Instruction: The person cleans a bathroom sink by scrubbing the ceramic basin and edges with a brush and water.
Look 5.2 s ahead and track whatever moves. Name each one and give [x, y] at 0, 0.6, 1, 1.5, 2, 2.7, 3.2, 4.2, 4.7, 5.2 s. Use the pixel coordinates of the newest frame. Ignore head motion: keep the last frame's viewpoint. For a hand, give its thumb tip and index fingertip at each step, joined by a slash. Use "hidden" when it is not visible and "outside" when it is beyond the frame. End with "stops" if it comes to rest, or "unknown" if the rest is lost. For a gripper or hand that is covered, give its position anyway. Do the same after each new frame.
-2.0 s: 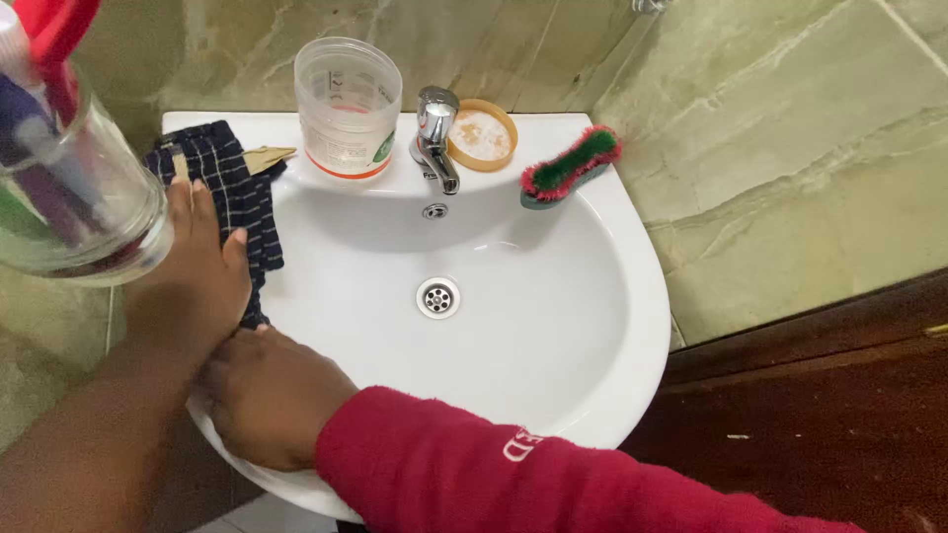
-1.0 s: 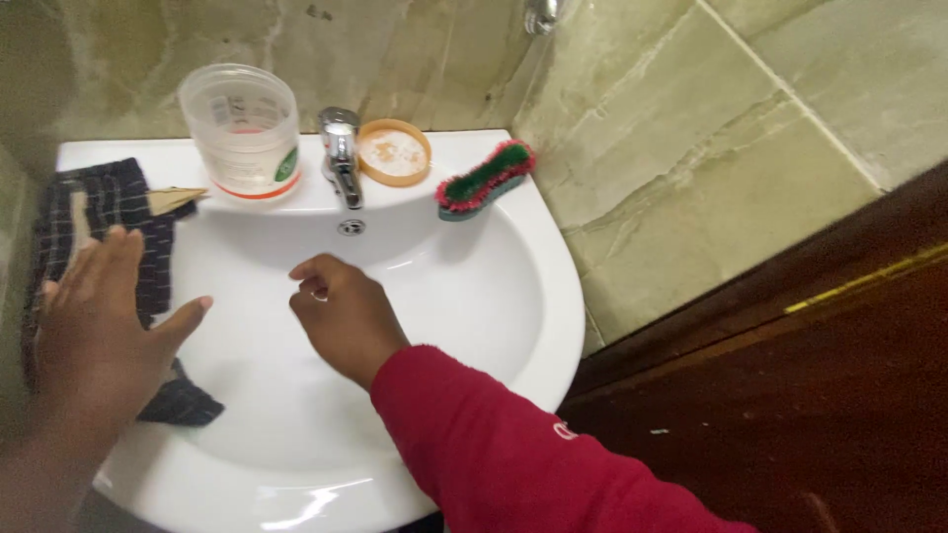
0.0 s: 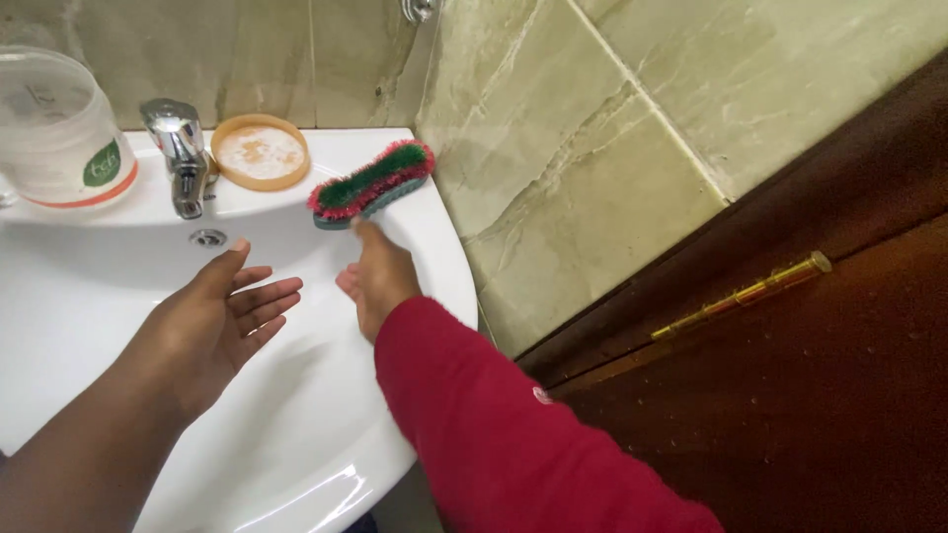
red and green scrub brush: [372, 184] [367, 184] [370, 189] [361, 237] [313, 288] [289, 326] [276, 331] [240, 319] [229, 323] [247, 325]
left hand: [237, 249]/[269, 274] [247, 221]/[275, 256] [243, 227]/[266, 262] [234, 224]/[232, 251] [209, 157]/[194, 89] [208, 168]/[162, 107] [210, 172]/[172, 111] [172, 182]/[190, 133] [167, 319]/[181, 310] [212, 421]/[195, 348]
right hand: [361, 218]/[365, 239] [362, 180]/[342, 199] [357, 189]/[349, 200] [355, 252]/[347, 246] [324, 307]/[307, 304] [296, 342]/[282, 346] [274, 347]/[275, 350] [235, 331]/[231, 339] [230, 339]/[223, 342] [247, 368]/[257, 306]

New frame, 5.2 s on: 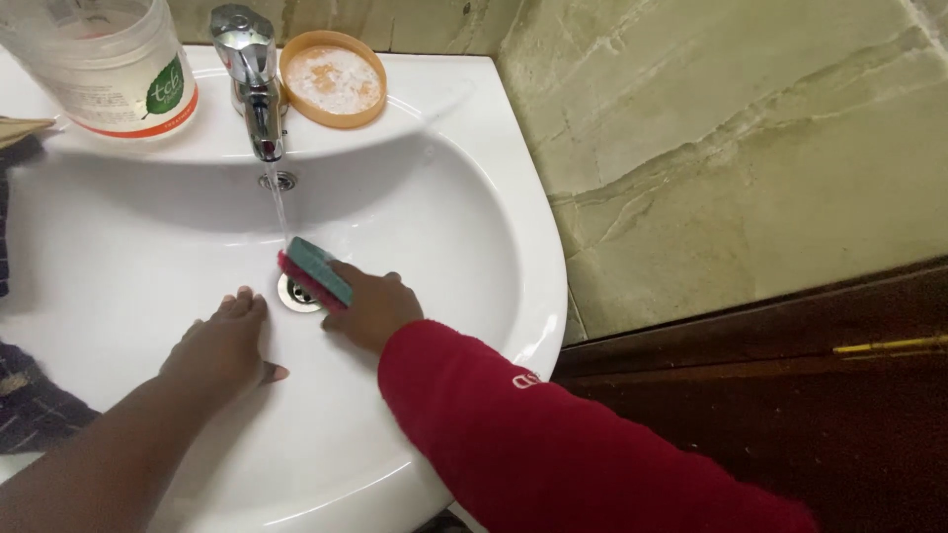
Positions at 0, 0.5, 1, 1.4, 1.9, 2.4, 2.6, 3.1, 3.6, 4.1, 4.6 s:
red and green scrub brush: [317, 277] [323, 296] [338, 296] [341, 290] [318, 290] [319, 298] [314, 291] [327, 293] [312, 305] [338, 291] [328, 265]
right hand: [322, 326]/[327, 257] [337, 334]/[315, 281] [365, 316]/[334, 283] [367, 307]/[335, 275] [345, 307]/[315, 272] [354, 321]/[313, 288] [344, 317]/[309, 276] [362, 307]/[318, 280] [344, 331]/[306, 291] [366, 312]/[330, 275] [353, 295]/[321, 250]

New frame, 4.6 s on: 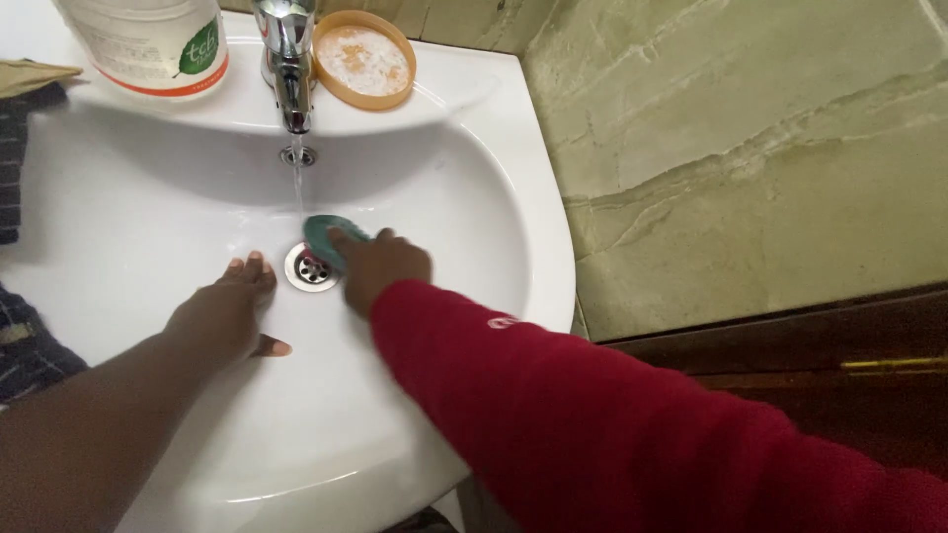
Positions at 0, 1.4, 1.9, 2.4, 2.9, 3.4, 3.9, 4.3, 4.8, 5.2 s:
red and green scrub brush: [338, 244] [320, 275] [336, 261] [311, 271] [322, 293] [354, 267] [336, 283] [326, 258] [314, 239] [316, 244]
right hand: [360, 277]/[333, 229] [357, 309]/[311, 263] [368, 281]/[327, 245] [338, 300]/[305, 253] [356, 322]/[313, 279] [385, 290]/[346, 249] [323, 283]/[314, 268] [325, 240]/[302, 254] [325, 221]/[295, 231] [326, 222]/[293, 237]

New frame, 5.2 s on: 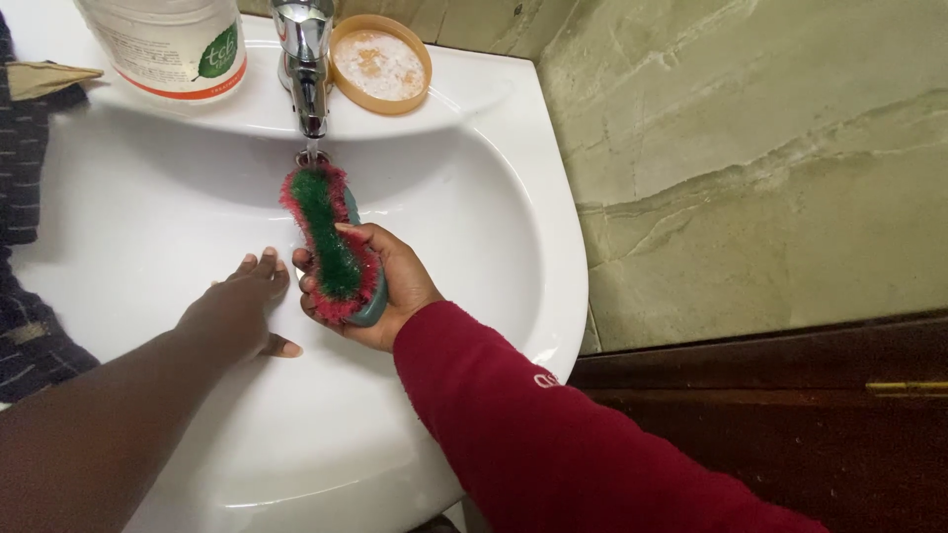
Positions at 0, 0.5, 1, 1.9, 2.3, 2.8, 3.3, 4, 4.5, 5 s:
red and green scrub brush: [332, 244] [275, 229] [274, 220] [279, 207] [273, 211] [275, 196] [287, 214] [299, 216] [277, 205] [289, 193]
left hand: [289, 361]/[284, 265] [294, 348]/[259, 314] [296, 356]/[261, 306] [286, 350]/[253, 294] [284, 356]/[257, 291] [290, 357]/[263, 294] [290, 358]/[275, 287] [287, 356]/[281, 279] [282, 359]/[259, 298] [279, 356]/[280, 266]
right hand: [342, 223]/[309, 236] [279, 206]/[272, 205] [285, 187]/[270, 191] [302, 180]/[277, 184] [301, 181]/[271, 193] [299, 167]/[255, 162] [304, 189]/[279, 187] [312, 186]/[285, 188] [301, 181]/[269, 179] [296, 174]/[280, 185]

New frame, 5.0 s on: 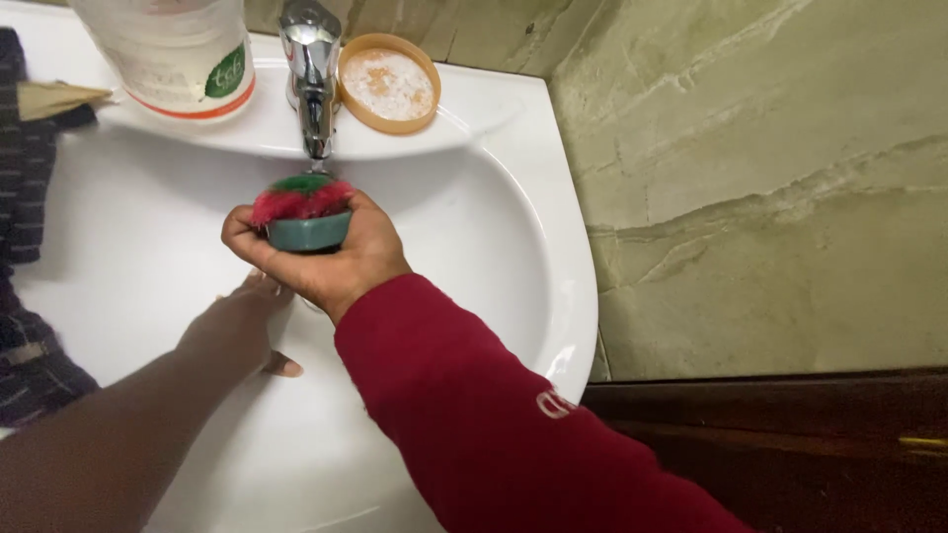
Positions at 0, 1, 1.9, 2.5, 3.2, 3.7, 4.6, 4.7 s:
red and green scrub brush: [305, 212] [320, 232] [298, 234] [315, 227] [301, 227] [300, 234] [382, 296] [385, 297]
left hand: [292, 371]/[293, 279] [300, 369]/[289, 292] [300, 376]/[270, 314] [298, 376]/[284, 303] [302, 375]/[274, 309] [303, 374]/[277, 306] [295, 377]/[295, 279] [295, 377]/[296, 279]
right hand: [312, 193]/[296, 204] [333, 200]/[306, 205] [324, 216]/[290, 208] [329, 198]/[308, 199] [320, 207]/[293, 199] [316, 206]/[294, 202] [372, 294]/[372, 273] [376, 293]/[376, 269]

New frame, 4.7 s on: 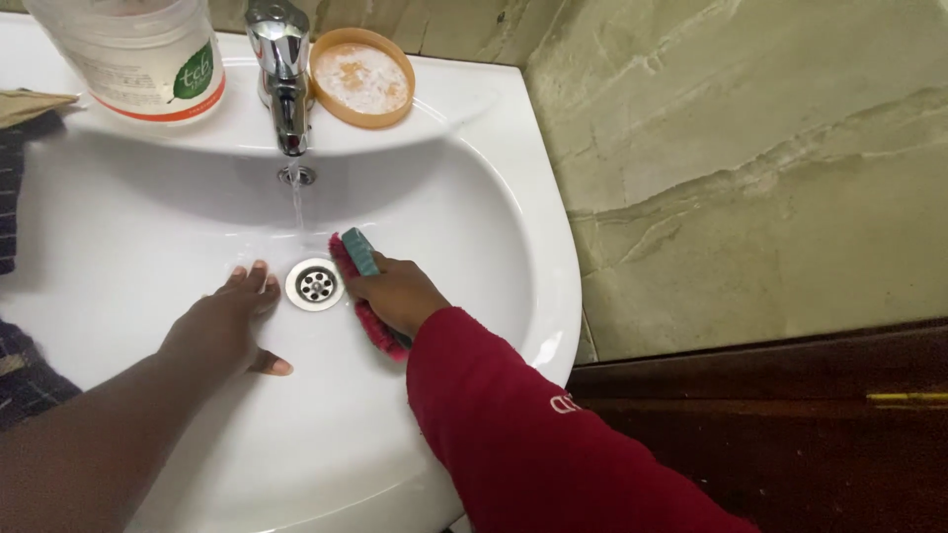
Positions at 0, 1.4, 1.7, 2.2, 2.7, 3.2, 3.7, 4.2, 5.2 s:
red and green scrub brush: [366, 292] [314, 281] [329, 275] [319, 279] [341, 285] [344, 266] [362, 242] [321, 271] [348, 308]
right hand: [355, 288]/[356, 264] [331, 322]/[315, 265] [355, 299]/[326, 259] [344, 313]/[318, 260] [339, 312]/[339, 271] [355, 290]/[341, 254] [380, 265]/[358, 226] [348, 290]/[316, 253] [361, 337]/[319, 295]

